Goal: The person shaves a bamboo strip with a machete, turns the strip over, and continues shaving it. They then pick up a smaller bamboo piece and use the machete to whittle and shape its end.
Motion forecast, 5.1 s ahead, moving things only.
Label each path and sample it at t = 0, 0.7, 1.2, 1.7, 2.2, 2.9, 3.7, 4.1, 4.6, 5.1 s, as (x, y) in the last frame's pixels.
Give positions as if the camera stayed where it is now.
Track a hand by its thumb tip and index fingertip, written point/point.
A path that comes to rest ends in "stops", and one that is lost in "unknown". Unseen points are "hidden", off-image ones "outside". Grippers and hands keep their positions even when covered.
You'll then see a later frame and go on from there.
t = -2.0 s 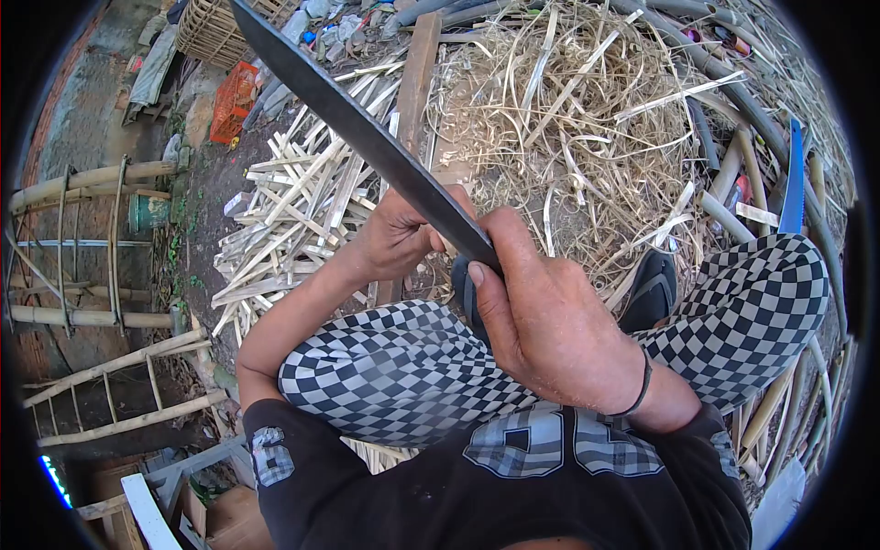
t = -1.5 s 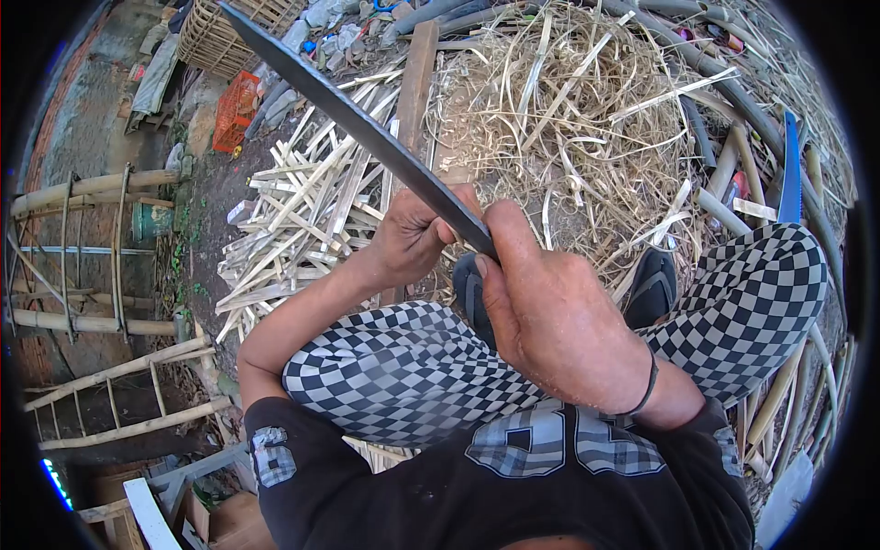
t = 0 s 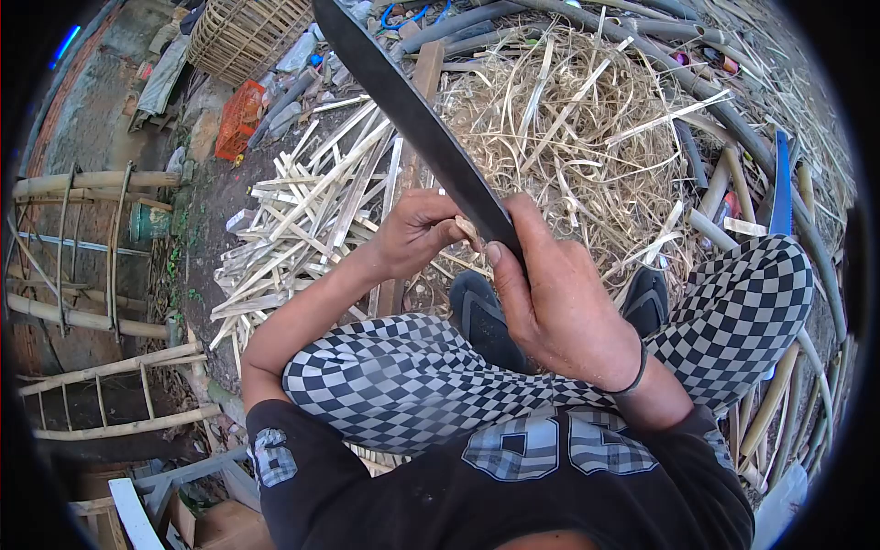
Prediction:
dark steel machete: (451, 168) (454, 173) (444, 189) (454, 173) (478, 164) (475, 155) (496, 147) (501, 150) (521, 145) (498, 162)
pale flat bamboo strip: (467, 232) (469, 237) (461, 240) (454, 242) (438, 223) (439, 201) (459, 231) (470, 201) (485, 213) (474, 234)
left hand: (466, 233)/(484, 217) (466, 241)/(478, 227) (463, 249)/(480, 234) (466, 262)/(467, 242) (457, 233)/(465, 229) (447, 197)/(476, 173) (452, 240)/(487, 238) (455, 204)/(510, 213) (487, 226)/(502, 212) (462, 236)/(494, 234)
right hand: (499, 256)/(499, 202) (493, 253)/(494, 216) (499, 270)/(485, 212) (500, 276)/(493, 205) (512, 247)/(507, 194) (509, 240)/(506, 190) (508, 237)/(506, 190) (513, 246)/(510, 188) (528, 230)/(531, 174) (512, 259)/(518, 196)

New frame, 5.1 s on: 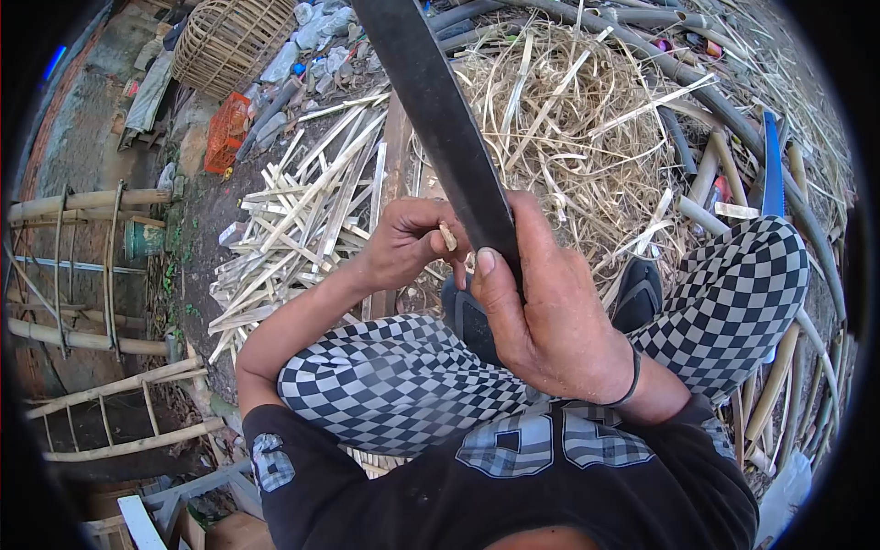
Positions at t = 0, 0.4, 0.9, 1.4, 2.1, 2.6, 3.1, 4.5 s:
dark steel machete: (465, 168) (436, 187) (439, 193) (429, 204) (432, 186) (432, 191) (441, 191) (420, 193)
pale flat bamboo strip: (450, 239) (442, 249) (446, 257) (449, 265) (453, 255) (454, 258) stops
left hand: (436, 243)/(471, 237) (444, 258)/(458, 238) (451, 261)/(461, 241) (444, 265)/(469, 249) (454, 256)/(478, 240) (460, 252)/(476, 239) (453, 260)/(472, 254) (450, 255)/(478, 251)
right hand: (485, 263)/(487, 201) (472, 280)/(472, 208) (475, 292)/(472, 215) (481, 291)/(475, 230) (481, 279)/(471, 224) (485, 285)/(476, 225) (488, 292)/(483, 237) (491, 278)/(485, 227)

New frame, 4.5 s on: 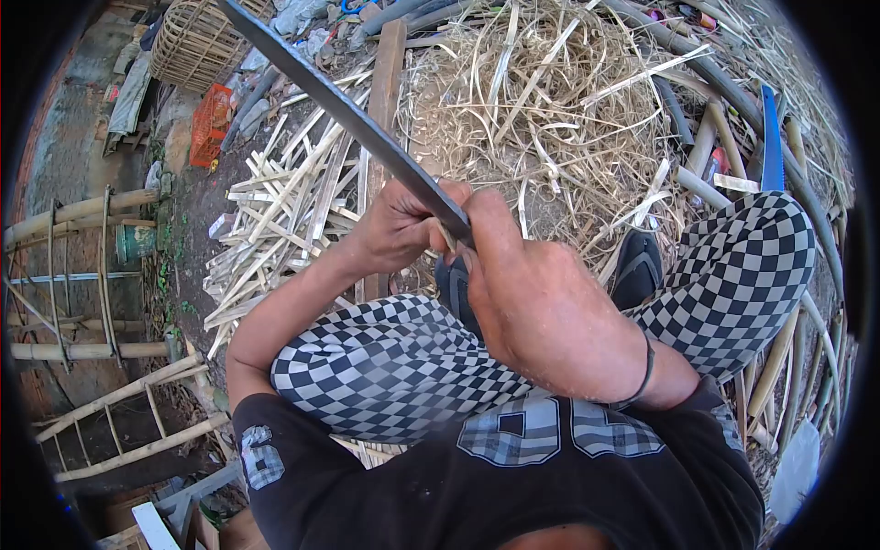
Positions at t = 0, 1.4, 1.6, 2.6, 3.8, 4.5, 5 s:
dark steel machete: (401, 165) (413, 173) (406, 180) (397, 169) (428, 171) (401, 163) (411, 147)
pale flat bamboo strip: (448, 239) (442, 238) (440, 232) (432, 207) (425, 193) (416, 181) (415, 174)
left hand: (439, 231)/(470, 226) (451, 236)/(448, 225) (451, 250)/(457, 237) (439, 219)/(463, 207) (432, 198)/(445, 177) (425, 172)/(436, 171) (400, 192)/(390, 135)
right hand: (485, 254)/(475, 199) (469, 263)/(461, 199) (466, 265)/(464, 210) (479, 240)/(458, 191) (466, 214)/(444, 171) (472, 200)/(429, 147) (466, 189)/(435, 136)

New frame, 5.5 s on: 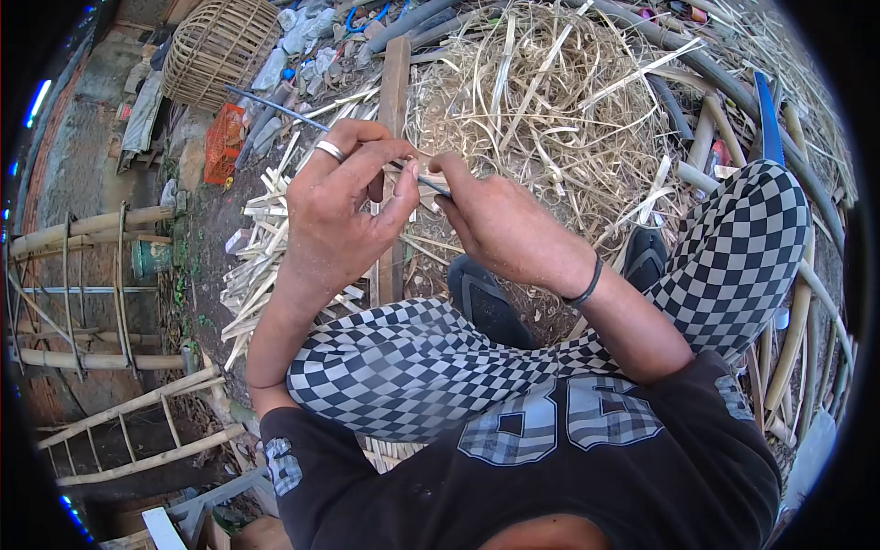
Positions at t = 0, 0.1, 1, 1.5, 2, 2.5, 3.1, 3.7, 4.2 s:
dark steel machete: (410, 172) (416, 162) (401, 179) (391, 186) (385, 189) (397, 183) (416, 177) (469, 191) (469, 192)
pale flat bamboo strip: (417, 186) (414, 183) (406, 184) (411, 185) (404, 184) (399, 182) (399, 182) (403, 179) (387, 169)
left hand: (414, 170)/(411, 143) (411, 164)/(407, 141) (394, 157)/(389, 154) (387, 182)/(371, 188) (381, 180)/(369, 183) (367, 179)/(362, 178) (366, 179)/(355, 179) (359, 177)/(350, 182) (358, 165)/(350, 141)
right hand: (448, 197)/(443, 165) (449, 192)/(452, 170) (439, 215)/(436, 191) (446, 235)/(436, 207) (439, 230)/(429, 203) (445, 221)/(437, 199) (447, 212)/(440, 194) (488, 215)/(485, 201) (463, 197)/(468, 196)

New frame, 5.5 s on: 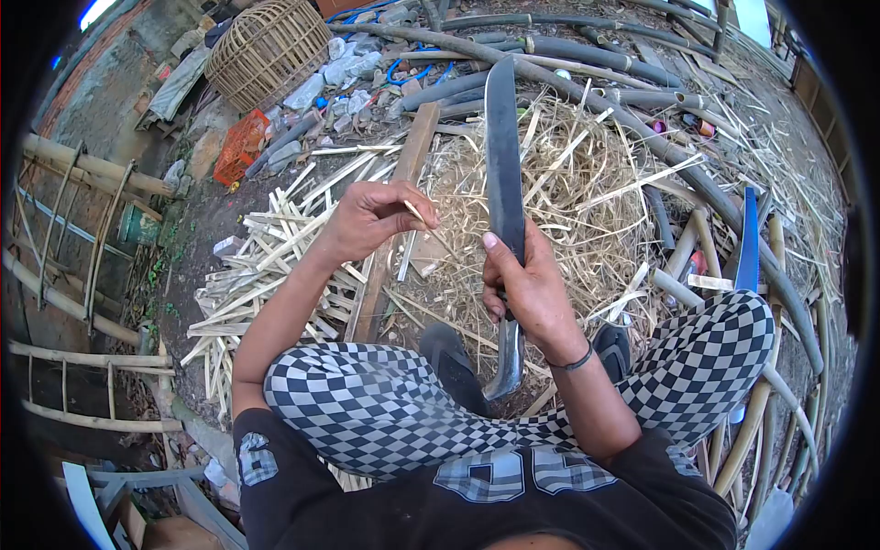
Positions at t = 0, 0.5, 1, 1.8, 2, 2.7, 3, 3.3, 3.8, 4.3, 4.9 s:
dark steel machete: (506, 220) (492, 225) (487, 227) (482, 228) (481, 230) (475, 232) (466, 233) (454, 230) (462, 226) (471, 219) (466, 217)
pale flat bamboo strip: (426, 227) (416, 216) (410, 209) (413, 217) (415, 224) (424, 225) (423, 229) (427, 234) (427, 242) (438, 242) (443, 253)
left hand: (423, 225)/(427, 216) (409, 211)/(426, 225) (406, 217)/(429, 214) (417, 227)/(421, 214) (419, 230)/(416, 218) (420, 220)/(426, 211) (422, 223)/(431, 207) (433, 241)/(440, 217) (435, 256)/(435, 235) (446, 254)/(444, 234) (439, 256)/(450, 234)
right hand: (486, 231)/(491, 231) (473, 245)/(477, 237) (467, 250)/(471, 242) (462, 253)/(468, 241) (461, 254)/(467, 240) (455, 256)/(460, 246) (446, 256)/(451, 242) (432, 261)/(437, 240) (442, 264)/(448, 238) (450, 258)/(457, 237) (447, 260)/(463, 239)

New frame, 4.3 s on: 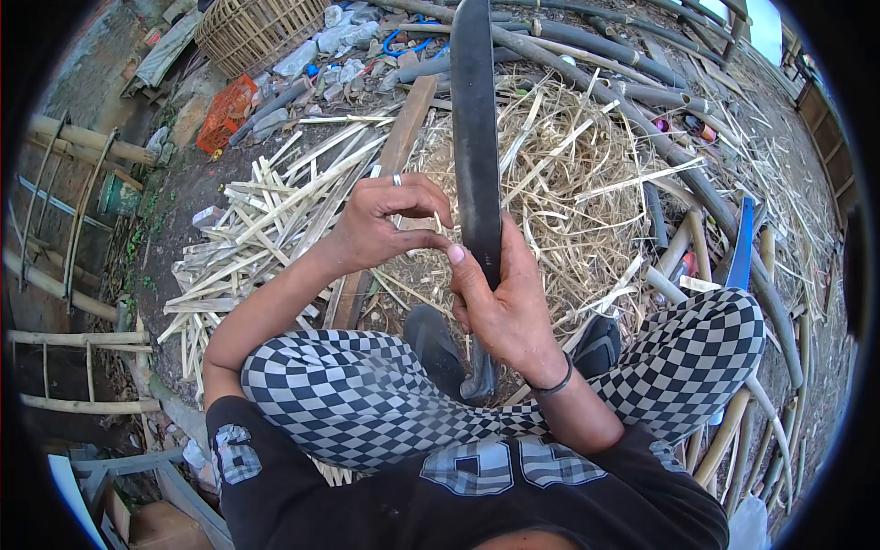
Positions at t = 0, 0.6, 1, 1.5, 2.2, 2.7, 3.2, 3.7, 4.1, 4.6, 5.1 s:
dark steel machete: (480, 203) (477, 201) (474, 207) (488, 200) (481, 196) (472, 199) (466, 195) stops
pale flat bamboo strip: (439, 225) (443, 238) (443, 242) (449, 240) (453, 227) (452, 228) (452, 231) (446, 236) (445, 232) hidden hidden
left hand: (447, 240)/(446, 217) (438, 240)/(453, 217) (438, 243)/(451, 220) (447, 246)/(460, 225) (448, 233)/(460, 203) (453, 239)/(466, 207) (456, 244)/(471, 215) (453, 247)/(469, 233) (455, 246)/(471, 228) (461, 247)/(477, 233) (460, 244)/(475, 235)
right hand: (454, 246)/(462, 222) (453, 250)/(471, 226) (446, 257)/(460, 215) (460, 245)/(476, 223) (473, 252)/(488, 197) (472, 264)/(480, 211) (471, 273)/(481, 221) (465, 277)/(476, 234) (466, 274)/(474, 234) (468, 276)/(478, 232) (471, 281)/(486, 228)

